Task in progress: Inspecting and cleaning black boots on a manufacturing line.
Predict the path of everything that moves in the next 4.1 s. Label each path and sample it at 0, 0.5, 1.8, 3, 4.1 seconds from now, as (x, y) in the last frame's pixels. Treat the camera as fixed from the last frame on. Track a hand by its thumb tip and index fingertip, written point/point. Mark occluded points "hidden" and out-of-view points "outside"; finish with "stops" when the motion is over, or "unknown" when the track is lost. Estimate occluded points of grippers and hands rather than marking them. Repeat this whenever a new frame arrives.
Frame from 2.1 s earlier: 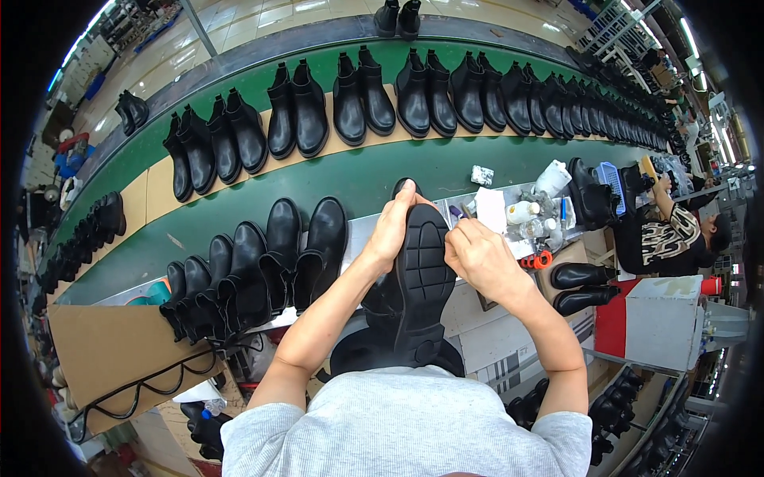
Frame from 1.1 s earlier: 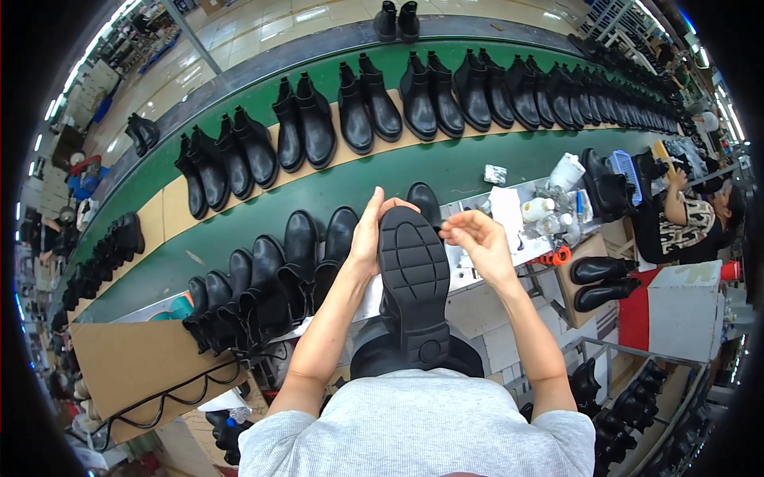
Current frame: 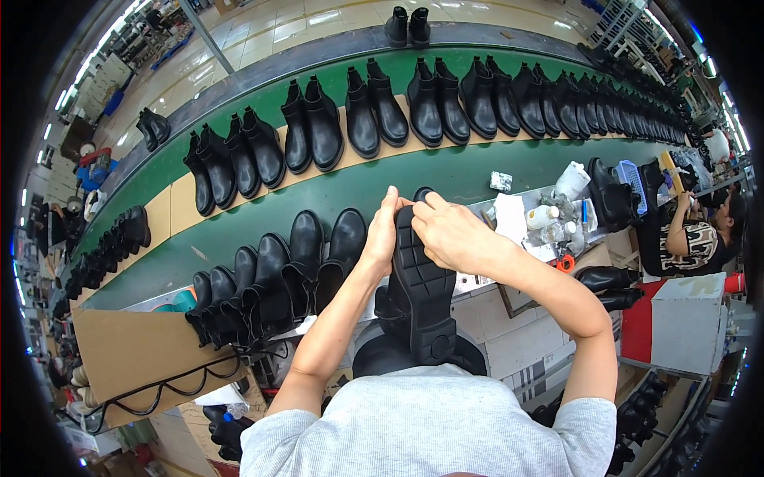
black ankle boot: (423, 286) (421, 284) (408, 247) (429, 215) (460, 251)
black ankle boot: (423, 197) (423, 197) hidden (392, 201) (392, 272)
left hand: (390, 187)/(423, 210) (388, 185)/(424, 210) (347, 193)/(374, 191) (369, 209)/(392, 208) (371, 236)/(370, 209)
right hand: (430, 237)/(430, 231) (439, 218)/(445, 198) (446, 233)/(410, 237) (450, 203)/(434, 220) (466, 209)/(439, 225)

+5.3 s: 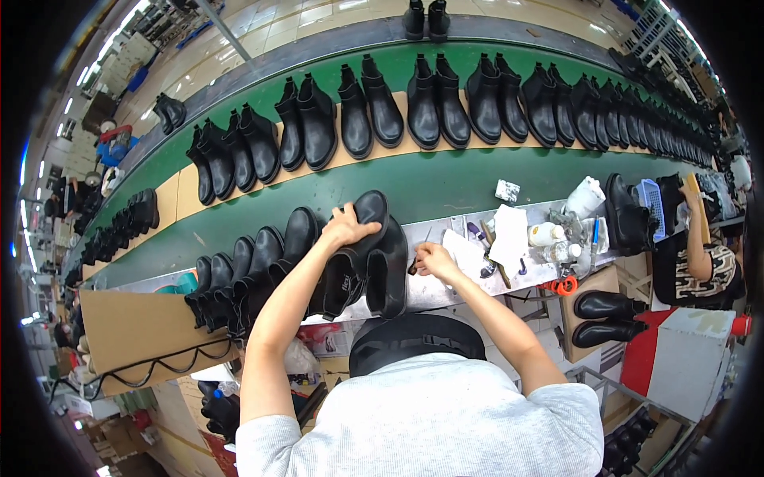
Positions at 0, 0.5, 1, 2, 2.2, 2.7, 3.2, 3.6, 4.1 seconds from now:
black ankle boot: (388, 268) (388, 268) (388, 268) (388, 268) (388, 268) (388, 268) (414, 258) (411, 252) (420, 250)
black ankle boot: (355, 250) (369, 262) (383, 274) (375, 273) (375, 273) (375, 273) (368, 264) (374, 248) (382, 263)
left hand: (378, 225)/(342, 204) (382, 230)/(348, 217) (388, 234)/(368, 226) (286, 383)/(287, 387) (279, 376)/(278, 384) (316, 357)/(315, 355) (408, 294)/(387, 286) (411, 292)/(396, 281) (379, 244)/(357, 243)
right hand: (410, 248)/(414, 253) (422, 264)/(432, 262) (447, 248)/(450, 231) (358, 384)/(343, 367) (351, 387)/(338, 368) (437, 265)/(438, 254) (428, 256)/(431, 247) (481, 253)/(480, 253) (502, 243)/(511, 238)

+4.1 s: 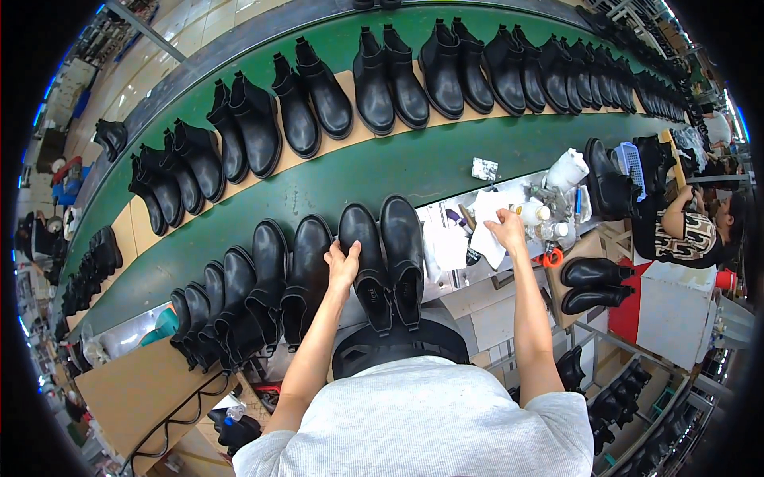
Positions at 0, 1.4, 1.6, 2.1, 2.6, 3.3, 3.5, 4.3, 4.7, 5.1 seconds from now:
black ankle boot: (365, 262) (374, 283) (373, 292) (387, 293) (389, 291) (397, 286) (396, 285) (392, 285) (377, 287) (382, 288)
large white cloth: (492, 227) (535, 263) (533, 251) (427, 258) (428, 253) (435, 265) (447, 262) (452, 267) (504, 209) (517, 215)
left hand: (360, 244)/(335, 243) (383, 276)/(336, 243) (392, 281)/(339, 245) (397, 283)/(347, 247) (401, 282)/(352, 246) (411, 279)/(359, 237) (408, 279)/(355, 240) (401, 279)/(351, 241) (387, 275)/(336, 242) (392, 279)/(343, 243)
right hand: (487, 223)/(495, 216) (549, 250)/(552, 235) (542, 229)/(548, 210) (402, 218)/(390, 197) (400, 210)/(395, 196) (417, 218)/(412, 184) (411, 225)/(407, 199) (437, 215)/(426, 204) (472, 211)/(475, 200) (458, 234)/(457, 233)

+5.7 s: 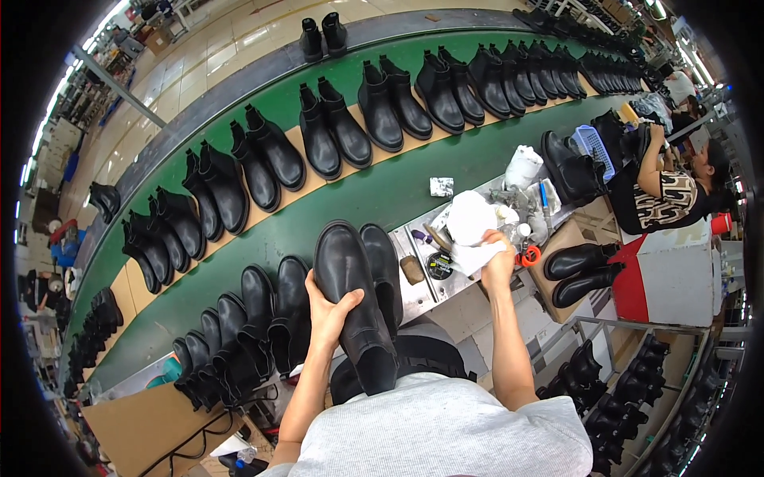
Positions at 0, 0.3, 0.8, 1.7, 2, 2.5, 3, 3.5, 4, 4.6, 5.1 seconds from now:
black ankle boot: (355, 304) (357, 302) (354, 303) (358, 306) (361, 304) (361, 298) (371, 283) (357, 274) (362, 277) (330, 287) (343, 282)
small white cloth: (476, 256) (490, 228) (493, 219) (372, 259) (380, 250) (370, 249) (380, 233) (370, 245) (367, 230) (432, 251) (431, 248)
left hand: (360, 293)/(318, 269) (363, 293)/(321, 267) (360, 293)/(318, 267) (362, 293)/(313, 271) (367, 292)/(317, 269) (368, 289)/(316, 266) (376, 283)/(327, 262) (368, 276)/(318, 259) (366, 272)/(321, 258) (345, 296)/(333, 294) (364, 305)/(361, 300)
right hand: (484, 242)/(480, 235) (491, 217)/(495, 207) (495, 205)/(492, 199) (355, 242)/(343, 218) (358, 240)/(348, 217) (358, 235)/(348, 211) (368, 215)/(361, 213) (362, 214)/(354, 205) (371, 215)/(361, 207) (437, 243)/(426, 221) (419, 265)/(412, 252)

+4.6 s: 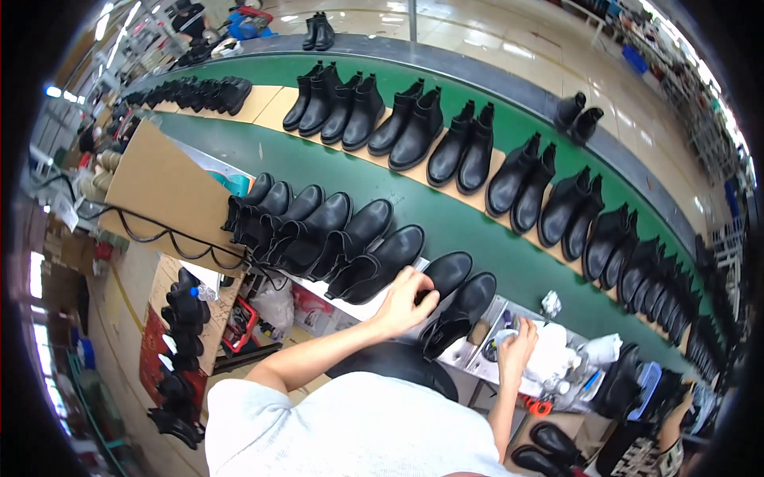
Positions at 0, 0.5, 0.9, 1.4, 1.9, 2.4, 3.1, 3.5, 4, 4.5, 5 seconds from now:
black ankle boot: (461, 314) (459, 316) (380, 136) (273, 94) (261, 99) stops
black ankle boot: (432, 286) (437, 291) (357, 136) (258, 92) (249, 95) stops
black ankle boot: (301, 98) (301, 98) (301, 98) (301, 98) (301, 98) (300, 105) (462, 219) (462, 311) (449, 314) (456, 297) (445, 290)
black ankle boot: (320, 103) (320, 103) (320, 103) (320, 103) (320, 103) (322, 108) (419, 223) (480, 271) (480, 271) (437, 269) (403, 286)
left hand: (439, 304)/(430, 293) (433, 321)/(434, 316) (328, 164)/(336, 147) (259, 92)/(261, 91) (249, 94)/(242, 94) (323, 97)/(323, 99) (437, 233)/(436, 229) (427, 273)/(427, 270) (412, 246)/(433, 278) (411, 278)/(435, 295) (382, 278)/(411, 281)
right hand: (514, 340)/(524, 320) (486, 339)/(491, 327) (477, 338)/(491, 326) (433, 265)/(450, 251) (409, 255)/(426, 248) (407, 215)/(422, 209) (500, 302)/(497, 289) (491, 322)/(478, 321) (484, 319)/(468, 313) (516, 301)/(482, 293) (475, 290)/(471, 281)

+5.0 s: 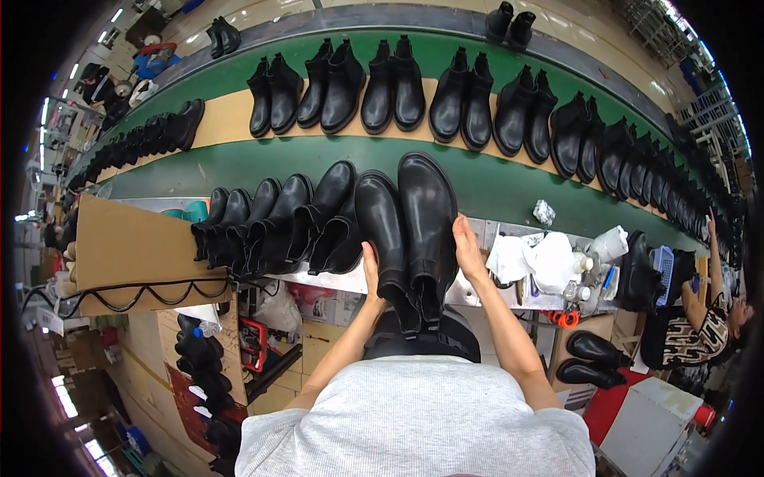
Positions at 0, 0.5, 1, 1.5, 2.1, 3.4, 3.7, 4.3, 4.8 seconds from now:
black ankle boot: (429, 233) (461, 215) (468, 221) (216, 355) (153, 292) (164, 351) (239, 380) (313, 376) (346, 386)
black ankle boot: (384, 244) (408, 216) (405, 233) (390, 243) stops
left hand: (363, 244)/(392, 236) (379, 215)/(385, 201) (388, 219)/(391, 223) (216, 348)/(169, 326) (150, 269)/(134, 271) (153, 323)/(150, 311) (247, 375)/(232, 350) (337, 389)/(315, 351) (376, 394)/(356, 352)
right hand: (460, 221)/(452, 214) (492, 219)/(485, 201) (495, 220)/(484, 219) (295, 307)/(263, 269) (267, 283)/(262, 266) (261, 321)/(259, 306) (236, 333)/(237, 336) (342, 338)/(346, 348) (383, 346)/(391, 353)

